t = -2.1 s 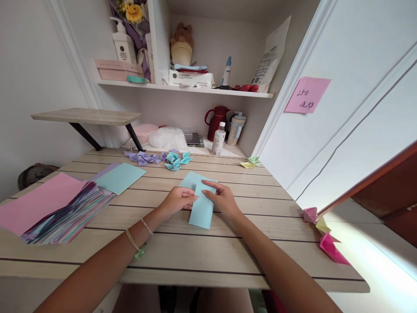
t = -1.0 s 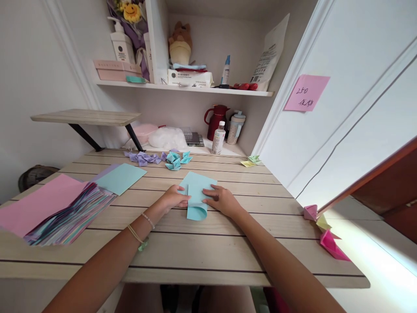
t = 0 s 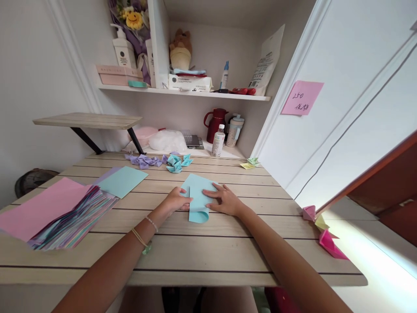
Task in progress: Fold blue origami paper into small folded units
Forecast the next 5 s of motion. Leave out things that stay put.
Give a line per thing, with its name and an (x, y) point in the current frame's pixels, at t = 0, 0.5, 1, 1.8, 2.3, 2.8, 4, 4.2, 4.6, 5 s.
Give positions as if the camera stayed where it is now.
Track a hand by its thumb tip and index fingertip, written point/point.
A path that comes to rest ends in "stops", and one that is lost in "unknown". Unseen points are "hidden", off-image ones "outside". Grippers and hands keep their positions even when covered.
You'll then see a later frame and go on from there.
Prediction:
light blue folded origami paper: (199, 204) (199, 206) (200, 207) (205, 195) (206, 192) (202, 207) (199, 214) (199, 215) (200, 207) (200, 206)
left hand: (196, 200)/(187, 192) (196, 201)/(187, 193) (196, 199)/(190, 193) (198, 191)/(197, 188) (206, 204)/(205, 202) (202, 196)/(199, 192) (205, 203)/(206, 206) (203, 203)/(199, 207) (202, 197)/(199, 204) (202, 198)/(201, 193)
right hand: (208, 209)/(204, 193) (210, 224)/(205, 188) (210, 226)/(207, 184) (213, 199)/(207, 186) (213, 194)/(215, 197) (209, 204)/(215, 205) (211, 218)/(210, 221) (213, 217)/(212, 223) (211, 206)/(210, 210) (211, 201)/(212, 201)

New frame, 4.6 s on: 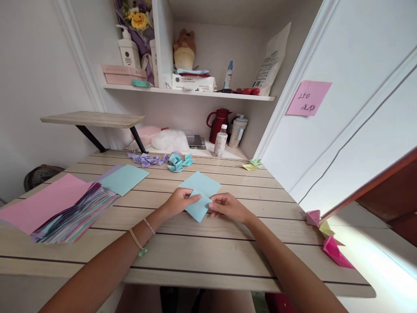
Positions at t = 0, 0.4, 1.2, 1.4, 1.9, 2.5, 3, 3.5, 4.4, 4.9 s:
light blue folded origami paper: (199, 207) (200, 206) (204, 201) (205, 201) (200, 200) (202, 199) (203, 200) (204, 198) (208, 210) (207, 209)
left hand: (202, 197)/(199, 204) (202, 199)/(201, 193) (201, 195)/(201, 192) (201, 193)/(201, 192) (198, 194)/(201, 193) (198, 198)/(204, 196) (199, 197)/(204, 195) (199, 191)/(199, 190) (206, 200)/(204, 201) (205, 200)/(203, 203)
right hand: (210, 206)/(209, 211) (210, 202)/(211, 202) (213, 196)/(212, 193) (213, 195)/(213, 193) (214, 197)/(212, 197) (214, 197)/(214, 195) (215, 194)/(214, 192) (215, 191)/(215, 191) (211, 195)/(212, 202) (210, 197)/(217, 206)

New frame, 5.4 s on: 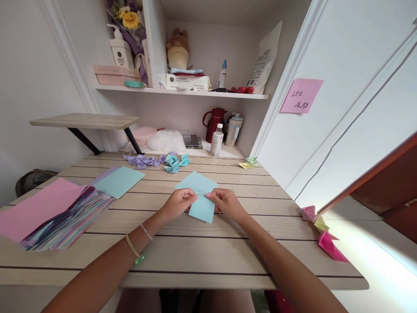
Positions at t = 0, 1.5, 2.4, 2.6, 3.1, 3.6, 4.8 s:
light blue folded origami paper: (202, 208) (202, 191) (197, 184) (195, 184) (198, 186) (201, 185) (198, 184)
left hand: (200, 197)/(197, 202) (197, 195)/(196, 189) (199, 195)/(198, 195) (197, 193)/(196, 191) (204, 203)/(203, 195) stops
right hand: (207, 196)/(216, 207) (207, 198)/(209, 183) (211, 194)/(212, 190) (207, 200)/(210, 198) (212, 191)/(216, 194) (210, 192)/(217, 196) (205, 197)/(211, 184)

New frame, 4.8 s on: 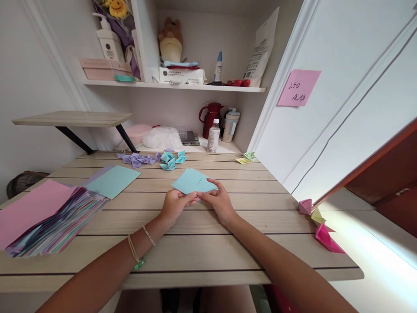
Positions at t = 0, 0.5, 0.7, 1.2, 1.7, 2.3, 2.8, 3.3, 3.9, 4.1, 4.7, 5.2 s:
light blue folded origami paper: (194, 182) (192, 182) (192, 182) (195, 186) (200, 185) (200, 183) (200, 183) (199, 184) (196, 182) (195, 183) (195, 184) (202, 195)
left hand: (198, 194)/(197, 194) (197, 193)/(196, 193) (195, 192)/(193, 191) (185, 187)/(185, 185) (194, 195)/(193, 185) (197, 197)/(196, 194) (200, 196)/(191, 185) (201, 199)/(196, 199) (200, 197)/(198, 196) (200, 196)/(197, 195) (195, 195)/(194, 194) (197, 199)/(196, 200)
right hand: (201, 194)/(207, 181) (205, 190)/(212, 180) (213, 184)/(220, 177) (211, 192)/(214, 170) (209, 193)/(208, 188) (208, 188)/(214, 193) (207, 188)/(216, 193) (205, 192)/(214, 177) (202, 197)/(209, 179) (202, 197)/(207, 181) (229, 173)/(231, 169) (208, 195)/(207, 196)

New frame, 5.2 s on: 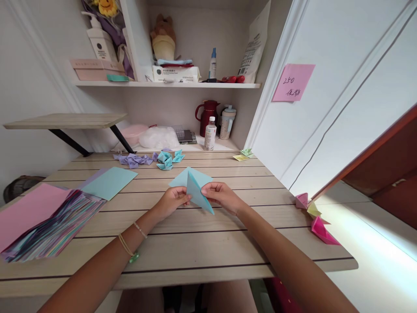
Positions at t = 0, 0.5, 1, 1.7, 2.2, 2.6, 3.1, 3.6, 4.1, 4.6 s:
light blue folded origami paper: (198, 193) (198, 190) (199, 194) (200, 201) (203, 208) (196, 205) (193, 207) (192, 212) (191, 211) (193, 207)
left hand: (193, 197)/(192, 198) (192, 195)/(191, 194) (192, 196)/(191, 197) (191, 192)/(194, 194) (195, 198)/(195, 198) (192, 195)/(193, 189) (191, 196)/(188, 189) (185, 209)/(192, 203) (185, 209)/(193, 202) (190, 214)/(194, 196)
right hand: (204, 193)/(203, 194) (204, 189)/(202, 184) (204, 194)/(201, 189) (203, 198)/(196, 195) (204, 202)/(194, 197) (204, 198)/(196, 196) (198, 200)/(198, 198) (200, 212)/(195, 203) (203, 213)/(194, 200) (199, 212)/(195, 191)

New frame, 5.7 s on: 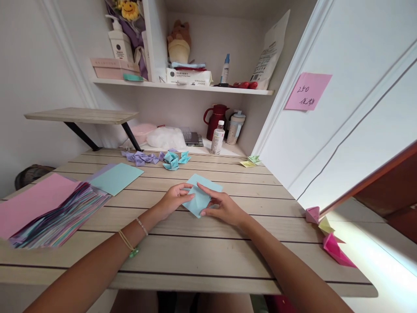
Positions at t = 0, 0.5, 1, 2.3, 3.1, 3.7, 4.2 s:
left hand: (196, 195)/(196, 189) (197, 200)/(199, 195) (195, 206)/(197, 194) (198, 198)/(197, 184) (202, 204)/(201, 204) (196, 199)/(198, 197) (196, 201)/(197, 194)
right hand: (204, 217)/(197, 188) (205, 207)/(200, 198) (210, 197)/(205, 194) (207, 193)/(205, 190) (205, 199)/(204, 193) (212, 192)/(205, 185) (210, 202)/(205, 192)

